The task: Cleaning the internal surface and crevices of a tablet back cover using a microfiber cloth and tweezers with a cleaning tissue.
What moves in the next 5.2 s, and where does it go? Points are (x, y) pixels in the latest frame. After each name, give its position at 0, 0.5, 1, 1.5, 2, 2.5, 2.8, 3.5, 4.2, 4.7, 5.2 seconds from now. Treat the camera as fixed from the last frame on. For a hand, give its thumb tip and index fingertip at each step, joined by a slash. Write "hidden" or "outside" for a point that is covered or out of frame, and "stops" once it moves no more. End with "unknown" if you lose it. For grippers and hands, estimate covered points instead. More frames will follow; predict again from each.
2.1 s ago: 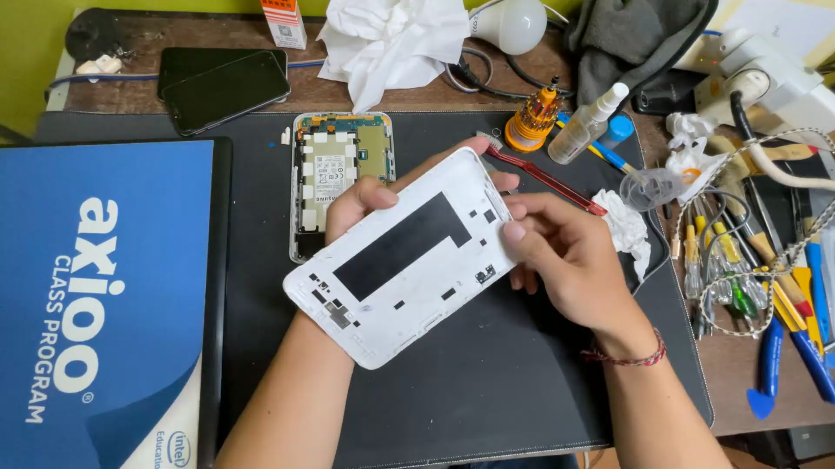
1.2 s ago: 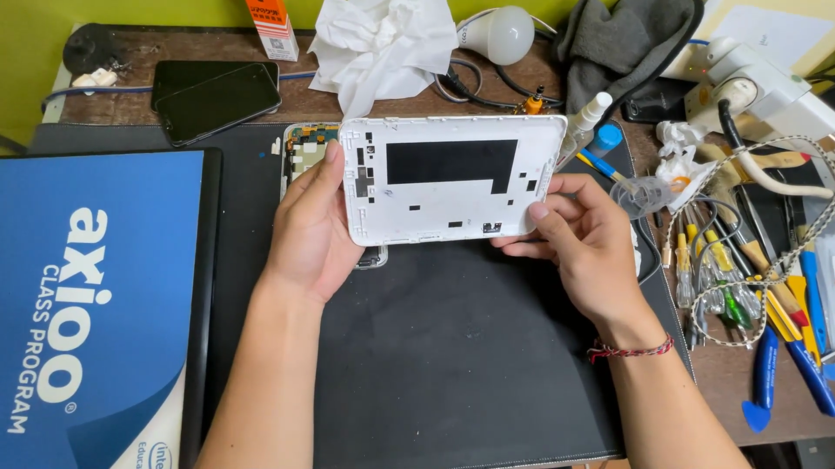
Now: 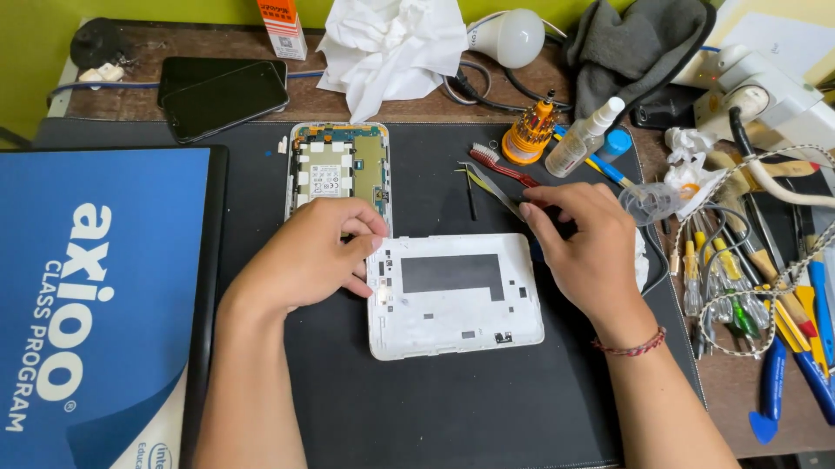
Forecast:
white tablet back cover: (454, 296) (463, 301) (471, 308) stops
small white cleaning tissue: hidden hidden hidden hidden hidden (392, 51) (438, 66) (487, 257) (462, 258) (450, 263) (443, 285)
curved metal tweezers: (497, 190) (498, 185) (525, 171) (513, 177) (514, 184) stops
left hand: (374, 234)/(385, 250) (399, 235)/(407, 241) (380, 198)/(384, 193) (409, 242)/(423, 231) (353, 135)/(361, 132) (359, 77)/(356, 65) (371, 66)/(380, 55) (416, 265)/(411, 273) (417, 331)/(426, 265) (418, 331)/(427, 262) (414, 326)/(426, 261)
right hand: (527, 205)/(527, 198) (513, 197)/(514, 195) (538, 187)/(533, 170) (526, 192)/(525, 184) (526, 194)/(526, 185) (531, 192)/(530, 186) (532, 188)/(531, 181) (481, 268)/(466, 266) (436, 263)/(438, 264) (431, 275)/(435, 269) (433, 294)/(430, 295)

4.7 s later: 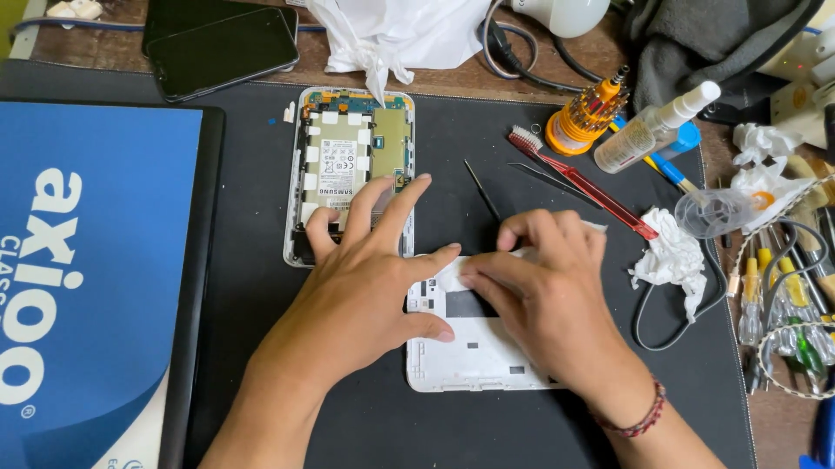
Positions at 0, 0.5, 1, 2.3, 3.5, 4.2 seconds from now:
small white cleaning tissue: (485, 267) (476, 292) (513, 325) (481, 347) (468, 294) (450, 321)
left hand: (440, 341)/(455, 262) (434, 334)/(454, 261) (441, 340)/(457, 261) (441, 334)/(457, 263) (419, 332)/(448, 259) (417, 330)/(450, 258)
right hand: (461, 280)/(466, 272) (463, 303)/(458, 303) (505, 335)/(499, 339) (480, 352)/(473, 350) (478, 311)/(469, 299) (457, 337)/(448, 325)

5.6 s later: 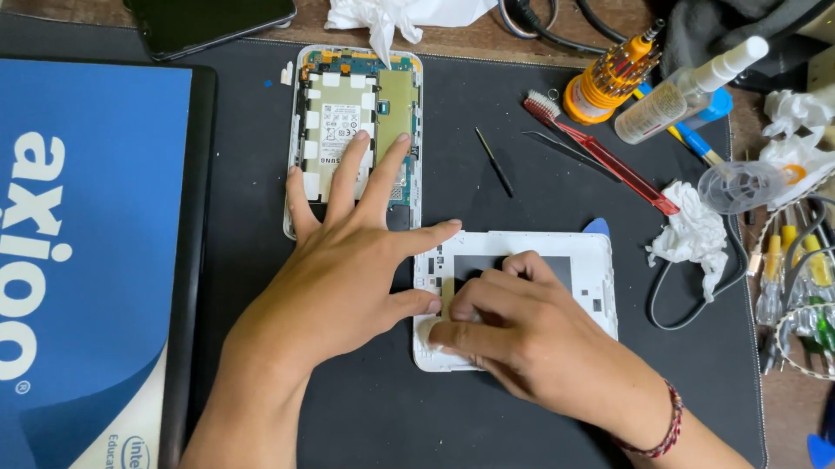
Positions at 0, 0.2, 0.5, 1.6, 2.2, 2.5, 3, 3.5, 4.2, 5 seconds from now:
small white cleaning tissue: (433, 336) (443, 347) (434, 347) (441, 299) (430, 311) (432, 300) (431, 320) (437, 324) (445, 317) (424, 275)
left hand: (422, 307)/(456, 234) (420, 308)/(456, 233) (420, 305)/(455, 232) (419, 261)/(423, 247) (417, 262)/(421, 251) (417, 260)/(421, 248) (417, 260)/(422, 248) (416, 260)/(421, 247) (417, 260)/(422, 248) (407, 247)/(423, 252)
right hand: (446, 340)/(424, 335) (458, 351)/(440, 350) (451, 354)/(438, 361) (456, 309)/(438, 297) (434, 313)/(423, 310) (446, 305)/(427, 301) (430, 321)/(425, 322) (433, 325)/(428, 333) (444, 320)/(437, 321) (434, 283)/(427, 277)

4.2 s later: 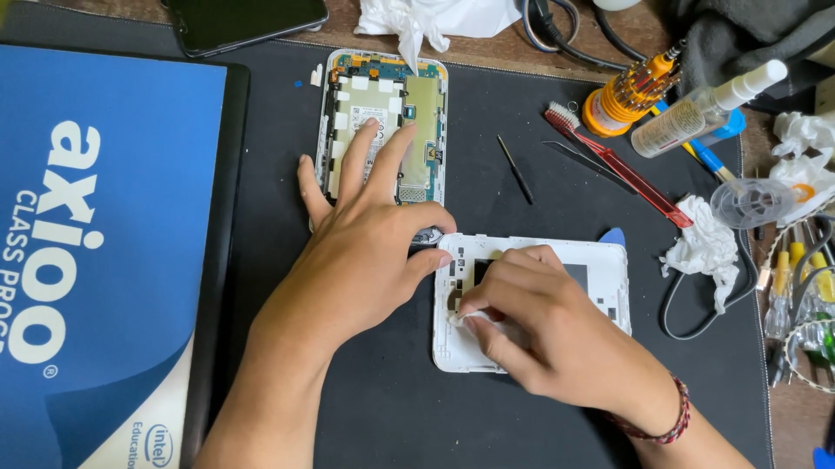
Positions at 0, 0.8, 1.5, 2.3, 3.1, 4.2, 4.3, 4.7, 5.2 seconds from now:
small white cleaning tissue: (470, 317) (449, 275) (463, 267) (450, 250) (450, 251) (468, 274) (469, 264) (486, 250) (515, 235)
left hand: (441, 260)/(446, 249) (431, 248)/(447, 253) (432, 246)/(447, 252) (434, 247)/(447, 250) (434, 248)/(447, 250) (432, 246)/(445, 252) (433, 246)/(446, 253) (433, 246)/(449, 251) (446, 272)/(435, 254)
right hand: (470, 320)/(461, 320) (458, 284)/(452, 277) (473, 274)/(463, 268) (465, 266)/(451, 262) (457, 263)/(445, 262) (479, 277)/(467, 281) (476, 271)/(469, 271) (497, 253)/(487, 248) (522, 239)/(514, 236)

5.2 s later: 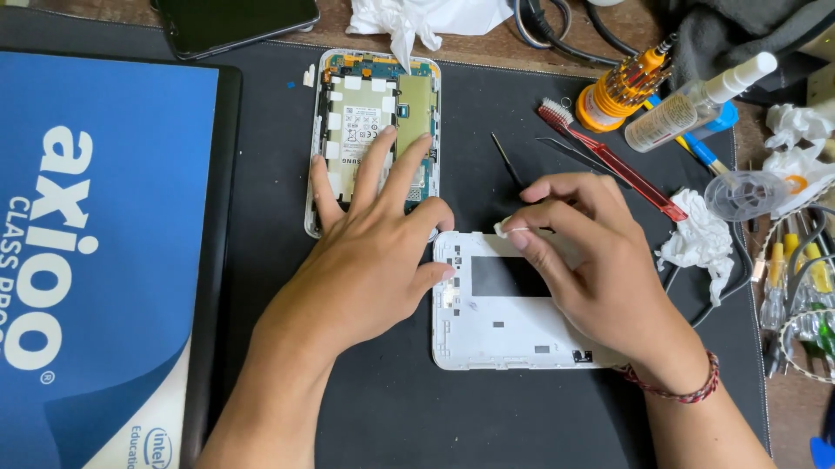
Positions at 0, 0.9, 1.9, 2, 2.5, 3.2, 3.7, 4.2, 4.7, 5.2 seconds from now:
white tablet back cover: (528, 301) (545, 356) (542, 365) (540, 365) (536, 365) (517, 274) (525, 292) (527, 293) stops
small white cleaning tissue: (510, 229) (571, 286) (537, 290) (537, 290) (547, 295) (743, 220) (514, 233) (494, 237) (468, 238) (531, 256)
left hand: (443, 268)/(431, 250) (485, 266)/(492, 293) (481, 265)/(485, 284) (483, 266)/(483, 283) (479, 267)/(481, 285) (442, 202)/(450, 181) (471, 295)/(452, 225) (461, 302)/(438, 242) (462, 304)/(426, 244) (468, 312)/(427, 260)
right hand: (517, 233)/(509, 230) (567, 280)/(552, 276) (524, 293)/(503, 285) (525, 293)/(501, 284) (522, 298)/(503, 292) (794, 181)/(773, 179) (521, 235)/(511, 230) (498, 244)/(494, 240) (471, 241)/(468, 235) (542, 263)/(532, 264)

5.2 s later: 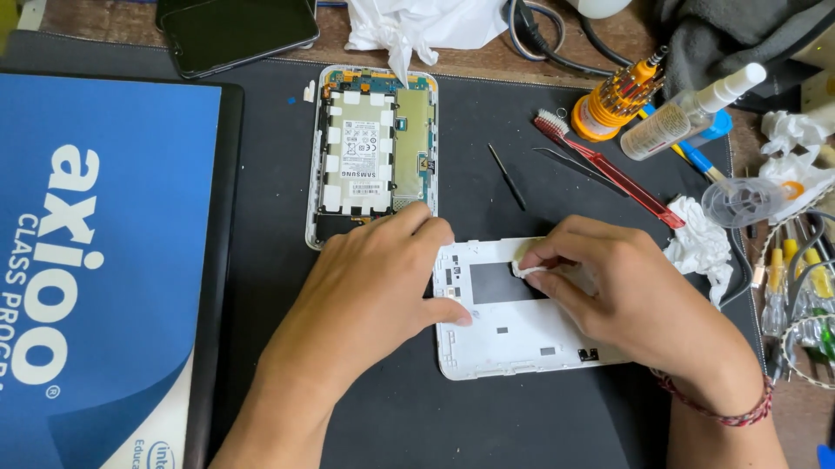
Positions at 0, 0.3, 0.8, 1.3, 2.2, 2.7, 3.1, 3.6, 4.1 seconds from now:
small white cleaning tissue: (527, 268) (475, 248) (454, 257) (447, 256) (448, 262) (471, 242) (469, 239) (521, 240) (483, 281)
left hand: (465, 325)/(424, 274) (443, 336)/(420, 273) (438, 337)/(411, 273) (440, 335)/(411, 271) (442, 337)/(414, 270) (441, 336)/(415, 269) (444, 337)/(418, 266) (442, 331)/(435, 265) (434, 291)/(398, 323)
right hand: (538, 276)/(529, 276) (486, 259)/(474, 249) (464, 261)/(451, 254) (459, 254)/(445, 251) (457, 263)/(445, 258) (484, 247)/(473, 242) (483, 245)/(471, 237) (516, 239)/(506, 236) (478, 300)/(465, 262)

